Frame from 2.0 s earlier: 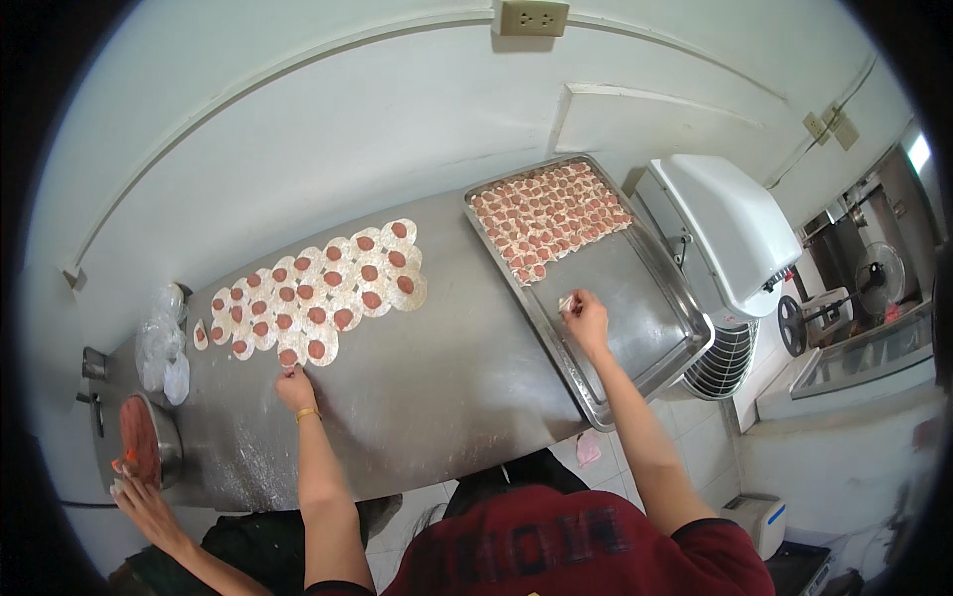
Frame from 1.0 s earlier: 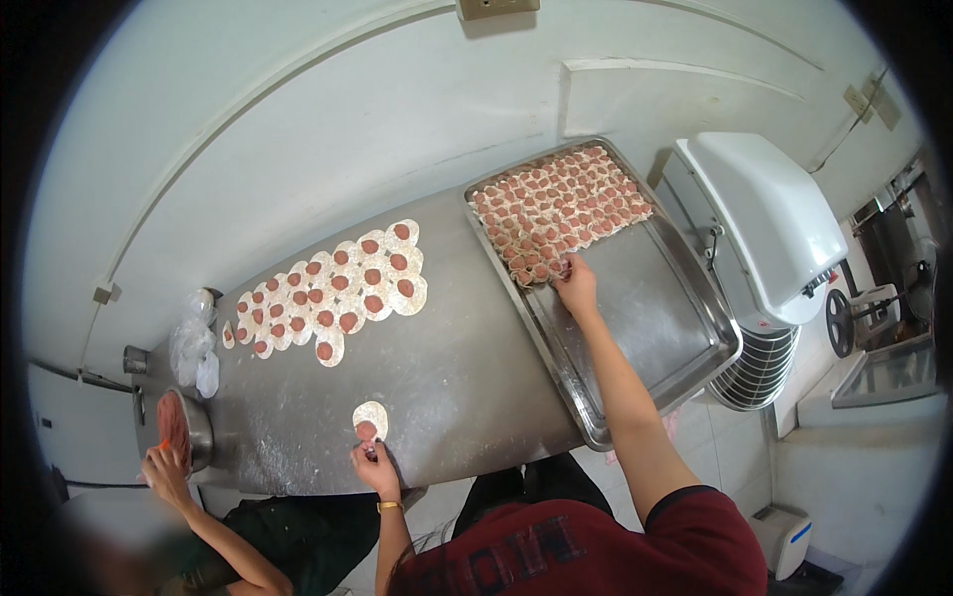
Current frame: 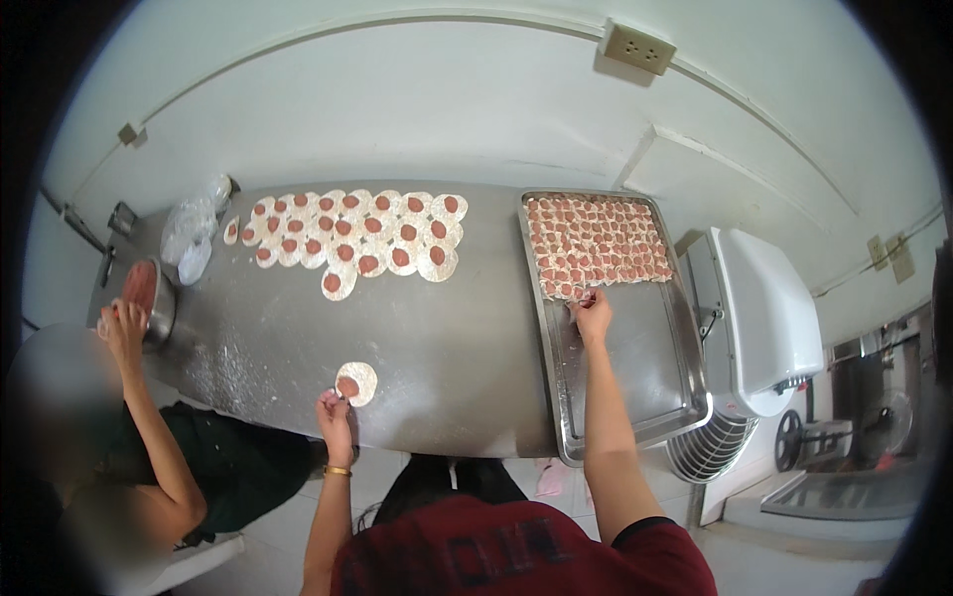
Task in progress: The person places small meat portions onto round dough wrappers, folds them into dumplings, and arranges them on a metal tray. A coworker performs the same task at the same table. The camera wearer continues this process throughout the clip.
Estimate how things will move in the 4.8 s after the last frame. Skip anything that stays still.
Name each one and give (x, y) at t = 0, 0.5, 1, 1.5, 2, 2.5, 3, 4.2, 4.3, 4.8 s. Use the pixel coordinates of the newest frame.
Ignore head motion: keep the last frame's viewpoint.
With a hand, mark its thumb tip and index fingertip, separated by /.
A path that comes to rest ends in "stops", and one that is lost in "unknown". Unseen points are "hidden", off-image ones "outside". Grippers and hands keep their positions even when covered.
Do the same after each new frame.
folded meat dumpling: (581, 301) (585, 298) (582, 297) (597, 290) hidden hidden hidden hidden hidden hidden
dumpling wrapper with meat: (354, 384) (356, 384) (354, 385) (362, 382) (366, 398) (373, 399) (382, 390) (430, 399) (432, 401) (433, 408)
left hand: (342, 400)/(334, 391) (344, 404)/(335, 392) (342, 403)/(334, 390) (347, 397)/(345, 386) (350, 410)/(350, 395) (364, 409)/(364, 395) (366, 391)/(372, 383) (419, 413)/(411, 400) (421, 415)/(414, 396) (429, 418)/(427, 397)
right hand: (573, 302)/(587, 296) (575, 302)/(587, 297) (575, 299)/(585, 286) (592, 293)/(600, 283) (387, 389)/(383, 381) (382, 400)/(379, 387) (392, 388)/(389, 378) (445, 403)/(444, 387) (449, 407)/(446, 389) (445, 409)/(440, 397)

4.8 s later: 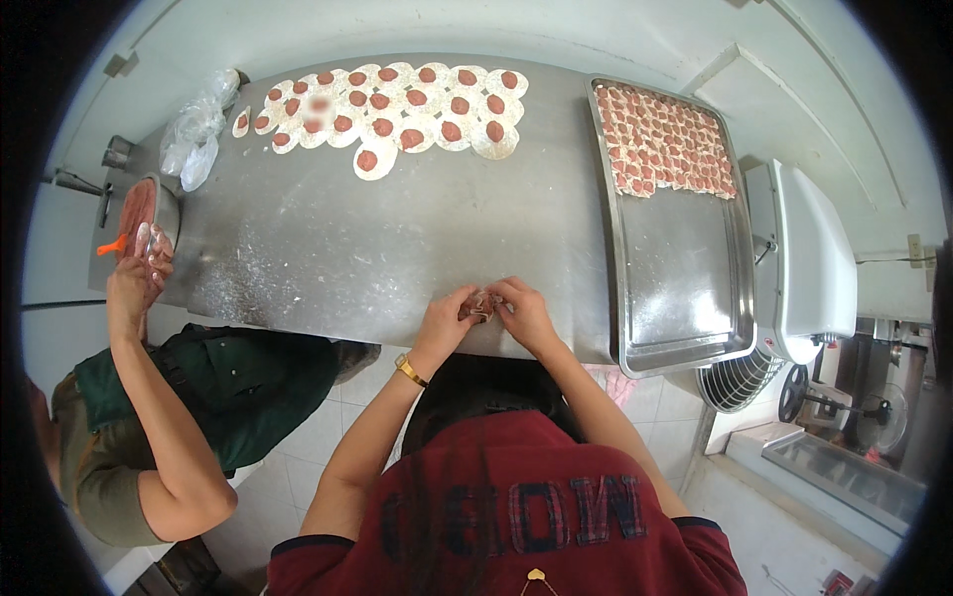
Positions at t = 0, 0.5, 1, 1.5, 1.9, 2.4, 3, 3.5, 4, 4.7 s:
dumpling wrapper with meat: (482, 302) (475, 307) (476, 310) (485, 309) (468, 304) (454, 297) (481, 299) (481, 302) (637, 245) (647, 192)
dumpling wrapper with meat: (371, 159) (371, 159) (371, 159) (371, 159) (371, 159) (371, 159) (371, 159) (371, 159) (368, 162) (411, 247)
left hand: (477, 314)/(476, 290) (476, 315)/(470, 298) (477, 321)/(472, 306) (482, 316)/(475, 304) (480, 310)/(469, 296) (461, 300)/(460, 286) (471, 309)/(471, 292) (440, 283)/(440, 269) (361, 183)/(352, 187) (391, 276)/(386, 275)
right hand: (496, 304)/(491, 290) (492, 309)/(483, 295) (494, 313)/(482, 298) (504, 309)/(491, 292) (489, 309)/(480, 300) (469, 302)/(464, 294) (489, 303)/(491, 293) (483, 307)/(481, 290) (635, 248)/(643, 235) (644, 197)/(653, 184)

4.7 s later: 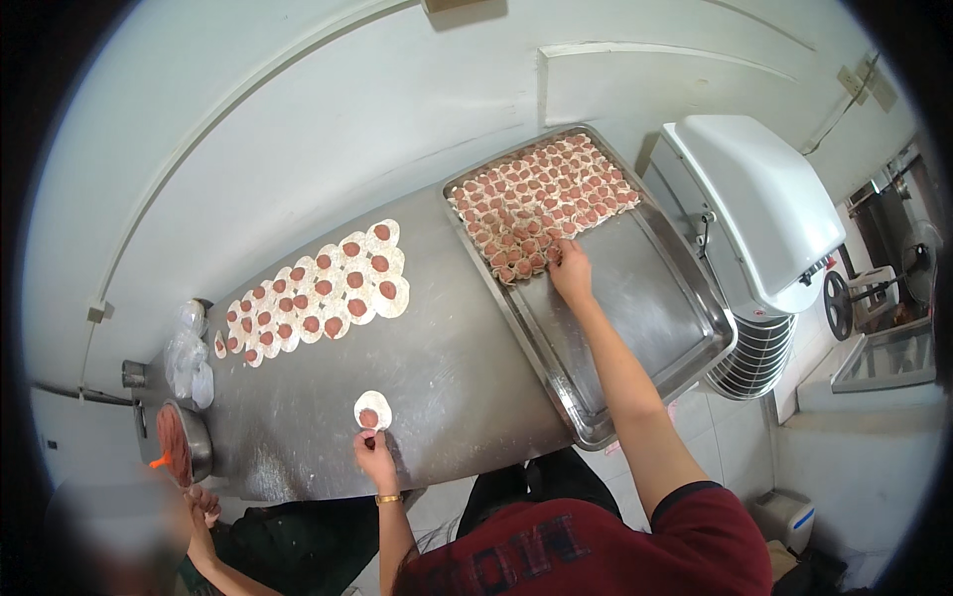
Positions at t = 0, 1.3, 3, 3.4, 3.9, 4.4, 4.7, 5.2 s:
dumpling wrapper with meat: (371, 413) (376, 418) (413, 440) (402, 438) (428, 436) (434, 445) stops
left hand: (377, 433)/(372, 434) (384, 441)/(380, 439) (422, 442)/(420, 425) (417, 435)/(416, 431) (441, 442)/(433, 435) (450, 441)/(435, 428) (453, 444)/(443, 433) (459, 444)/(449, 431)
right hand: (554, 259)/(555, 243) (559, 259)/(560, 241) (439, 432)/(434, 421) (437, 431)/(430, 422) (456, 429)/(448, 414) (466, 433)/(454, 422) stops

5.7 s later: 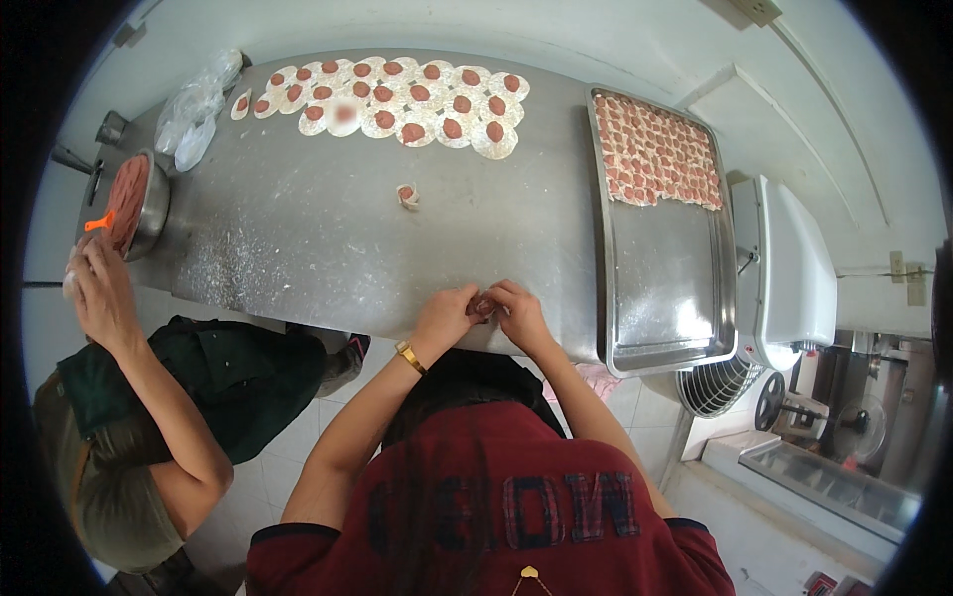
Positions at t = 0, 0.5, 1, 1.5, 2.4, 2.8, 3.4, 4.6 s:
dumpling wrapper with meat: (484, 305) (487, 300) (489, 290) (494, 288) (647, 207) (644, 205) (641, 197) hidden
folded meat dumpling: (407, 195) (407, 195) (407, 195) (407, 195) (492, 280) (491, 279) (490, 280) (634, 255)
left hand: (482, 315)/(472, 302) (478, 308)/(476, 285) (482, 296)/(482, 282) (404, 226)/(382, 203) (470, 295)/(469, 274) (468, 294)/(466, 272) (464, 298)/(465, 270) (385, 144)/(376, 146)
right hand: (497, 309)/(483, 298) (502, 310)/(496, 286) (497, 296)/(495, 279) (499, 301)/(495, 281) (640, 210)/(649, 200) (640, 208)/(648, 198) (640, 203)/(651, 192) (617, 265)/(626, 251)

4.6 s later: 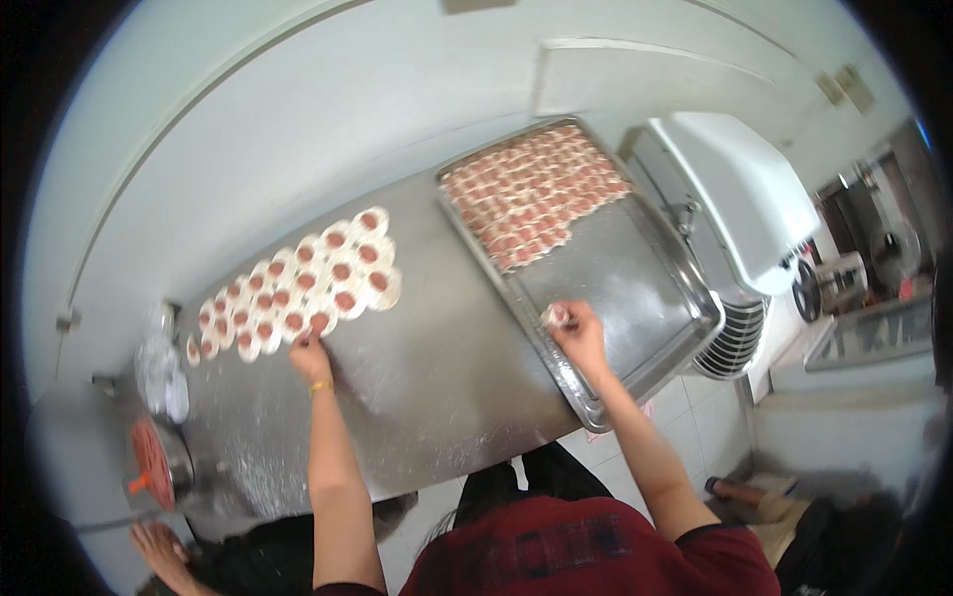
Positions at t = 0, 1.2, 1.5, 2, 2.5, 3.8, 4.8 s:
folded meat dumpling: (555, 316) (576, 226) hidden hidden hidden hidden hidden
dumpling wrapper with meat: (320, 322) (317, 357) (352, 382) (424, 428) (442, 428) (445, 417) (473, 426)
left hand: (314, 331)/(310, 334) (295, 371)/(303, 363) (326, 399)/(335, 388) (396, 428)/(399, 416) (421, 415)/(432, 403) (448, 421)/(439, 413) (479, 429)/(468, 412)
right hand: (554, 324)/(555, 306) (568, 237)/(569, 221) (563, 258)/(560, 250) (547, 264)/(540, 254) (462, 394)/(454, 396) (473, 412)/(466, 397) (496, 420)/(482, 405)

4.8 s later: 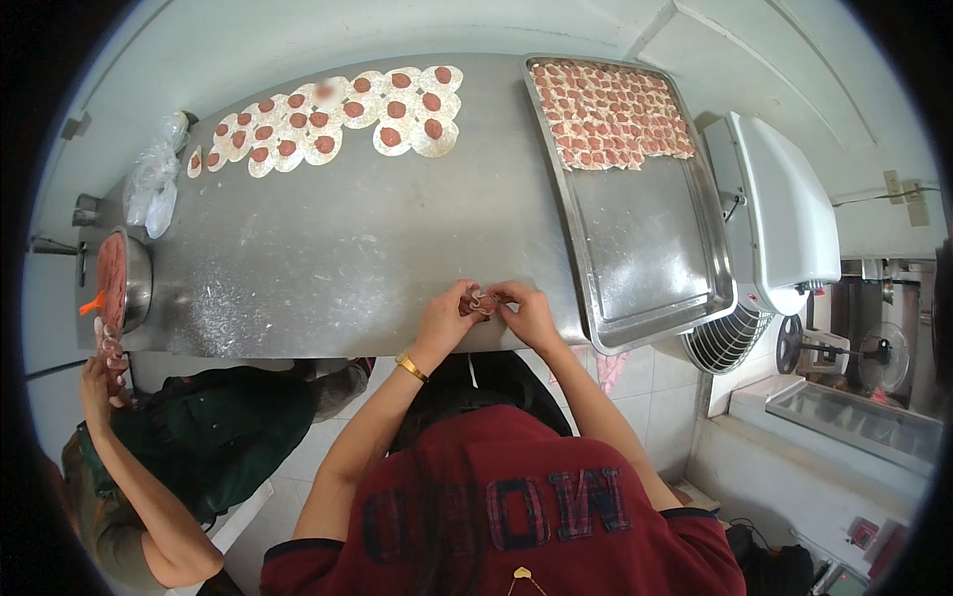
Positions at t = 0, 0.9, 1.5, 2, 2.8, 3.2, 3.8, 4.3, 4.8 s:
dumpling wrapper with meat: (482, 301) (485, 304) (489, 305) (490, 305) (494, 304) (496, 297) (498, 290) (651, 188) (636, 166)
dumpling wrapper with meat: (392, 137) (392, 137) (392, 137) (392, 137) (392, 137) (392, 137) (392, 137) (383, 142) (407, 189)
left hand: (478, 312)/(474, 290) (487, 318)/(475, 302) (482, 313)/(482, 298) (486, 314)/(485, 300) (485, 312)/(489, 293) (488, 302)/(490, 284) (409, 228)/(406, 220) (370, 164)/(359, 167) (384, 223)/(379, 223)
right hand: (499, 309)/(491, 289) (515, 316)/(505, 300) (503, 311)/(495, 297) (505, 312)/(498, 293) (503, 315)/(500, 292) (507, 304)/(504, 286) (504, 298)/(498, 283) (650, 191)/(654, 181) (631, 171)/(639, 156)

